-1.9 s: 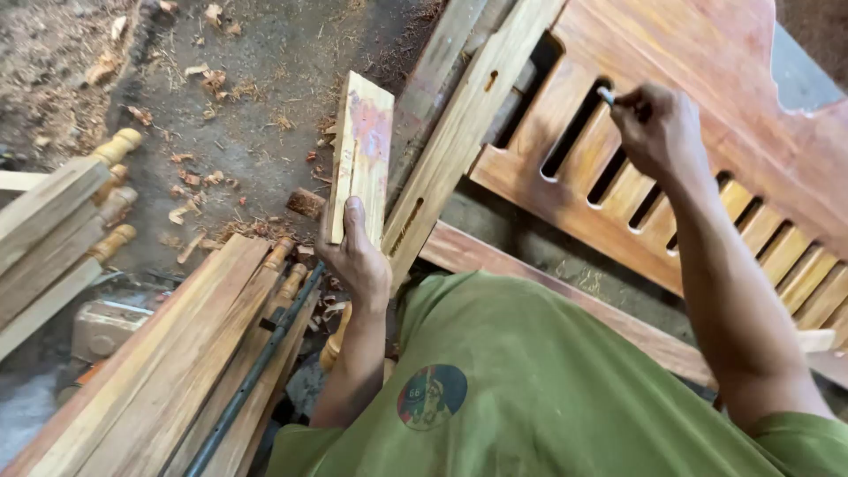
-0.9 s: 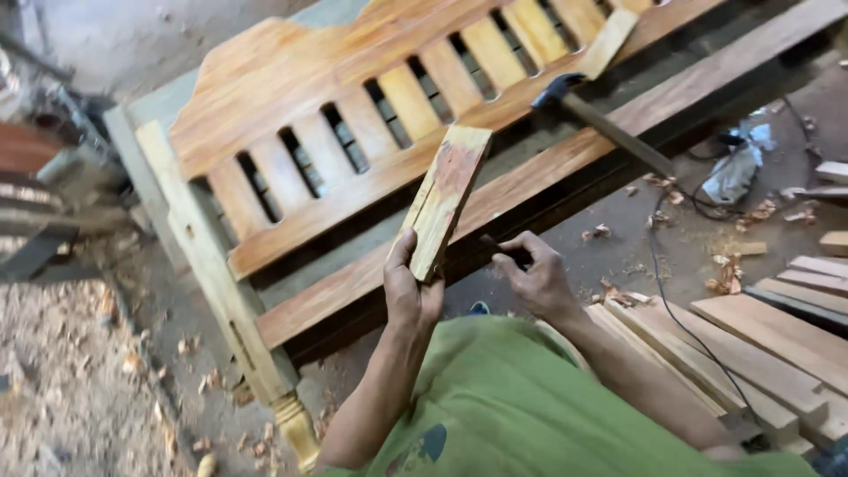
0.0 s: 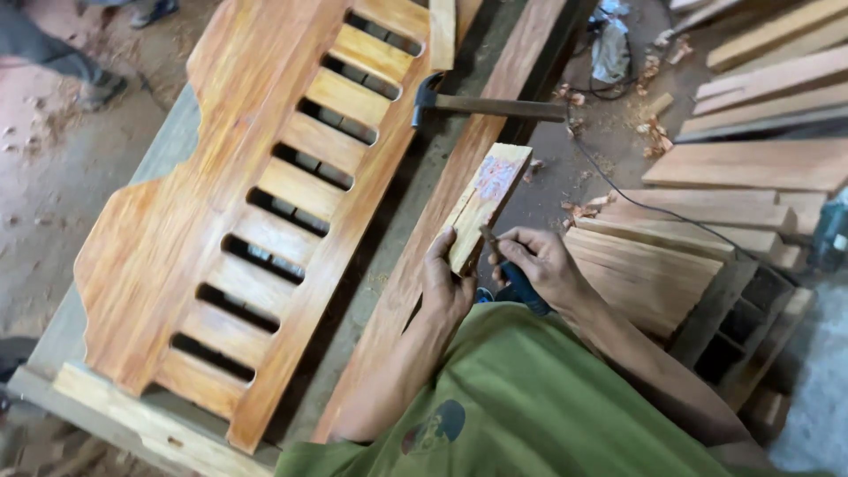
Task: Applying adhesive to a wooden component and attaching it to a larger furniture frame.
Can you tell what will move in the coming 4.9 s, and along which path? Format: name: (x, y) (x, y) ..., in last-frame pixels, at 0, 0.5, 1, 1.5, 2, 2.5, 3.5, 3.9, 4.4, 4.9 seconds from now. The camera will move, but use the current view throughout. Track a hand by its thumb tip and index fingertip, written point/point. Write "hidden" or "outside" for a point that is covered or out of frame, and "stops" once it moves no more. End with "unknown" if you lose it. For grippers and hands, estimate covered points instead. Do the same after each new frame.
stained wooden mixing block: (482, 207) (457, 189) (448, 189) (458, 197) stops
blue-handled putty knife: (513, 273) (570, 312) (592, 347) (605, 369) (606, 476) outside hidden hidden (381, 170) hidden
yellow can with gold top: hidden (725, 451) (725, 451) (725, 451) (725, 451) (725, 451) (656, 450) (576, 244) (384, 177) (378, 185)
dark can with blue label: hidden hidden (639, 428) (639, 428) (639, 428) (639, 428) (565, 339) (365, 253) (351, 232) (337, 269)
yellow can of white adhesive: hidden hidden hidden hidden hidden hidden hidden (364, 269) (331, 230) (334, 229)
silver can lid: hidden hidden hidden hidden hidden hidden hidden (361, 269) (330, 229) (332, 229)
left hand: (458, 227)/(459, 233) (437, 197)/(436, 197) (422, 209)/(424, 230) (496, 277)/(485, 272) (577, 317)/(576, 296) (675, 465)/(723, 446) (610, 383)/(612, 346) (388, 266)/(343, 258) (356, 234)/(310, 221) (330, 265)/(277, 255)
right hand: (501, 240)/(493, 253) (566, 280)/(561, 284) (594, 330)/(594, 332) (593, 364)/(591, 377) (605, 468)/(596, 474) outside (659, 452)/(697, 445) (572, 272)/(597, 239) (391, 196)/(372, 158) (404, 156)/(394, 126)

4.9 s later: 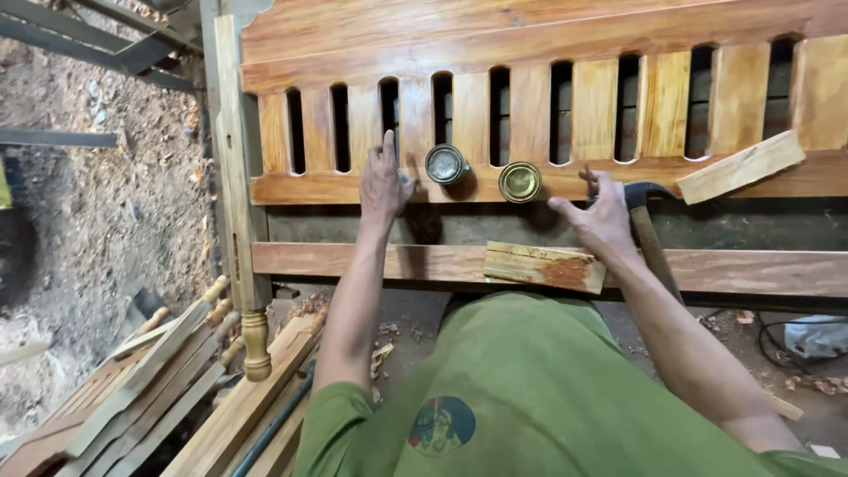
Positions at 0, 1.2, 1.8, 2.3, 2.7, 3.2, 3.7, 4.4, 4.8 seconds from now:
blue-handled putty knife: hidden (419, 245) (439, 271) (455, 292) (467, 309) (421, 294) hidden hidden hidden
yellow can of white adhesive: (445, 164) (392, 282) (415, 277) (436, 296) (409, 274) (408, 263) (402, 257) stops
silver can lid: (444, 163) (371, 284) (375, 266) (380, 273) stops
left hand: (411, 179)/(390, 130) (394, 304)/(376, 260) (356, 238)/(388, 269) (386, 277)/(367, 244) (425, 304)/(408, 249) (425, 285)/(396, 247) (418, 275)/(389, 239) stops
right hand: (549, 203)/(582, 172) (410, 292)/(414, 268) (390, 298)/(416, 249) (404, 315)/(444, 269) (443, 322)/(481, 285) (424, 316)/(431, 304) (415, 283)/(411, 281) (411, 298)/(409, 291) (419, 283)/(415, 282)

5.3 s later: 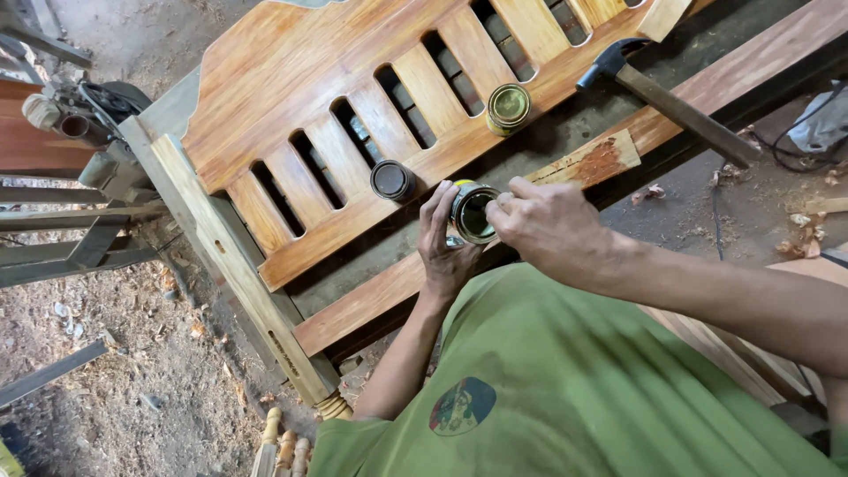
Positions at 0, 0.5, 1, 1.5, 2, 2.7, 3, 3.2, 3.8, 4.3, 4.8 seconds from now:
blue-handled putty knife: hidden hidden hidden (522, 223) (519, 217) (669, 197) (629, 191) (631, 192) (630, 171) (632, 170) (642, 162)
yellow can of white adhesive: (474, 212) (479, 208) (492, 216) (491, 223) (469, 199) (499, 199) (498, 209) (502, 214) (508, 215) (508, 215) (515, 209)
silver can lid: (454, 240) (454, 240) (454, 240) (454, 240) (454, 240) (454, 240) (454, 240) (454, 240) (457, 241) (479, 214) (524, 194)
left hand: (495, 221)/(456, 188) (503, 225)/(467, 182) (511, 227)/(477, 195) (506, 229)/(471, 204) (486, 201)/(443, 190) (519, 213)/(479, 188) (521, 222)/(487, 193) (523, 232)/(491, 196) (436, 232)/(435, 212) (494, 226)/(461, 206) (553, 201)/(490, 187)
right hand: (511, 213)/(509, 220) (511, 212)/(509, 215) (525, 225)/(528, 228) (521, 232)/(517, 216) (532, 222)/(525, 211) (680, 189)/(672, 182) (633, 198)/(637, 184) (623, 209)/(627, 183) (641, 185)/(635, 165) (651, 185)/(639, 162) (655, 173)/(639, 155)

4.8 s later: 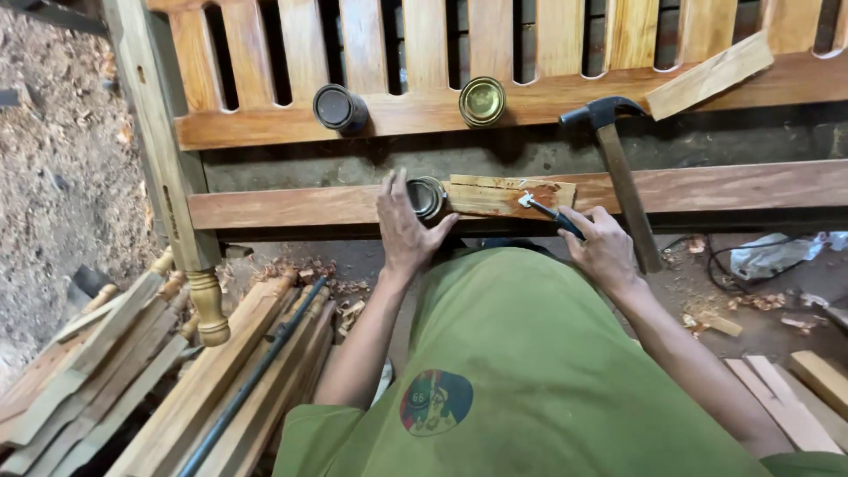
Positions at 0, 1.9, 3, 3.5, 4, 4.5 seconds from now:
stained wooden mixing block: (510, 197) (510, 197) (520, 211) (521, 212) (524, 213) (487, 197)
blue-handled putty knife: (559, 219) (584, 174) (575, 212) (579, 212) (558, 256) (537, 240)
yellow can of white adhesive: (427, 200) (400, 441) hidden hidden hidden hidden
silver can lid: (420, 197) (395, 443) hidden hidden hidden hidden
left hand: (456, 213)/(405, 170) (404, 434)/(387, 467) (497, 259)/(468, 214) (501, 220)/(494, 221) (497, 245)/(504, 213) (455, 202)/(454, 210)
right hand: (563, 235)/(559, 211) (610, 196)/(579, 169) (585, 227)/(575, 206) (595, 231)/(586, 208) (560, 263)/(563, 252) (538, 249)/(541, 231)

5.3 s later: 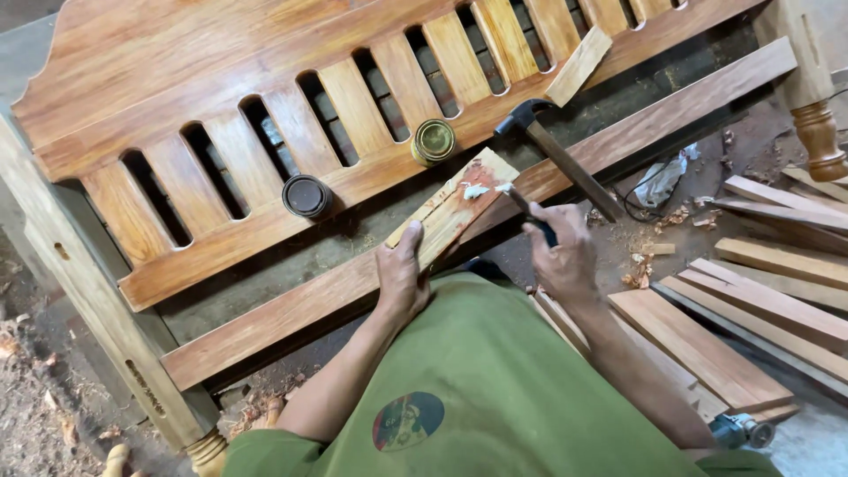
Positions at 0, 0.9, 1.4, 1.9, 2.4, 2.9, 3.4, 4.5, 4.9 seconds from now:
stained wooden mixing block: (453, 209) (465, 204) (488, 200) (483, 211) (484, 215) (489, 208) (470, 211) (485, 227) (485, 227)
blue-handled putty knife: (533, 216) (533, 257) (526, 269) (520, 249) (511, 248) (503, 239) (545, 270) (452, 224) (358, 175)
dark can with blue label: (307, 197) (307, 197) (307, 197) (307, 197) (307, 197) (307, 197) (307, 197) (329, 209) (343, 203)
left hand: (426, 218)/(428, 224) (422, 214)/(423, 217) (436, 212)/(436, 219) (440, 217)/(441, 224) (445, 219)/(443, 228) (444, 216)/(441, 226) (466, 217)/(443, 225) (331, 207)/(301, 180) (348, 190)/(325, 183)
right hand: (525, 228)/(528, 212) (528, 260)/(529, 243) (529, 253)/(515, 249) (511, 252)/(517, 241) (497, 246)/(507, 240) (526, 261)/(530, 249) (550, 259)/(564, 242) (454, 238)/(452, 215) (369, 228)/(343, 188)

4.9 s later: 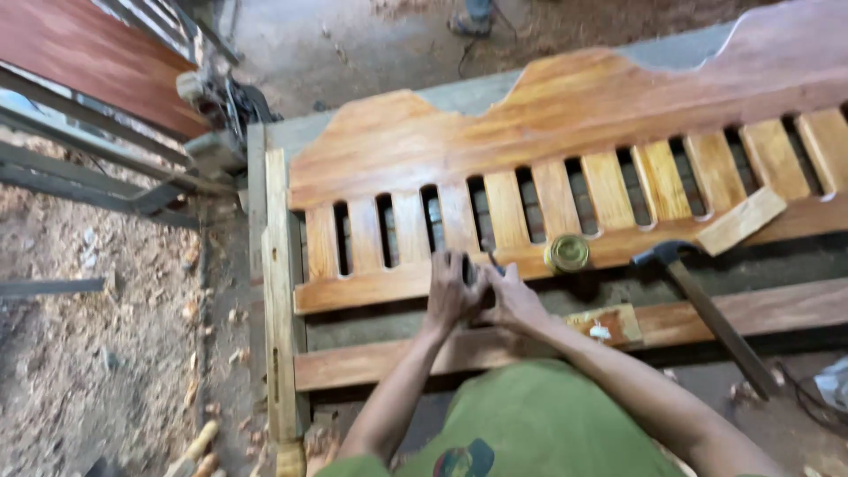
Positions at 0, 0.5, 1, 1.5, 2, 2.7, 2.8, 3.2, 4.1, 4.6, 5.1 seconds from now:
blue-handled putty knife: (494, 262) (488, 282) (500, 291) (506, 294) (552, 294) (568, 303) (566, 300) (585, 379) hidden hidden hidden
dark can with blue label: (474, 281) (474, 324) (489, 347) (487, 344) (521, 342) (544, 354) (541, 357) (512, 344) (520, 337) (534, 341) (538, 335)
dark can lid: hidden (462, 316) (473, 330) (439, 322) (467, 341) (476, 352) (477, 347) (477, 347) (477, 347) (477, 347) hidden
left hand: (483, 272)/(467, 261) (476, 308)/(460, 301) (495, 326)/(473, 314) (446, 312)/(444, 312) (440, 311)/(458, 327) (506, 359)/(484, 303) (546, 372)/(513, 304) (521, 341)/(492, 300) (528, 345)/(499, 300) (535, 345)/(511, 306) (528, 332)/(519, 304)
right hand: (489, 309)/(478, 270) (479, 335)/(481, 310) (482, 359)/(489, 318) (485, 362)/(496, 318) (500, 361)/(529, 312) (515, 372)/(545, 318) (515, 375)/(539, 316) (581, 394)/(582, 348) (533, 329)/(530, 337) (547, 351)/(550, 357) (559, 343)/(562, 345)

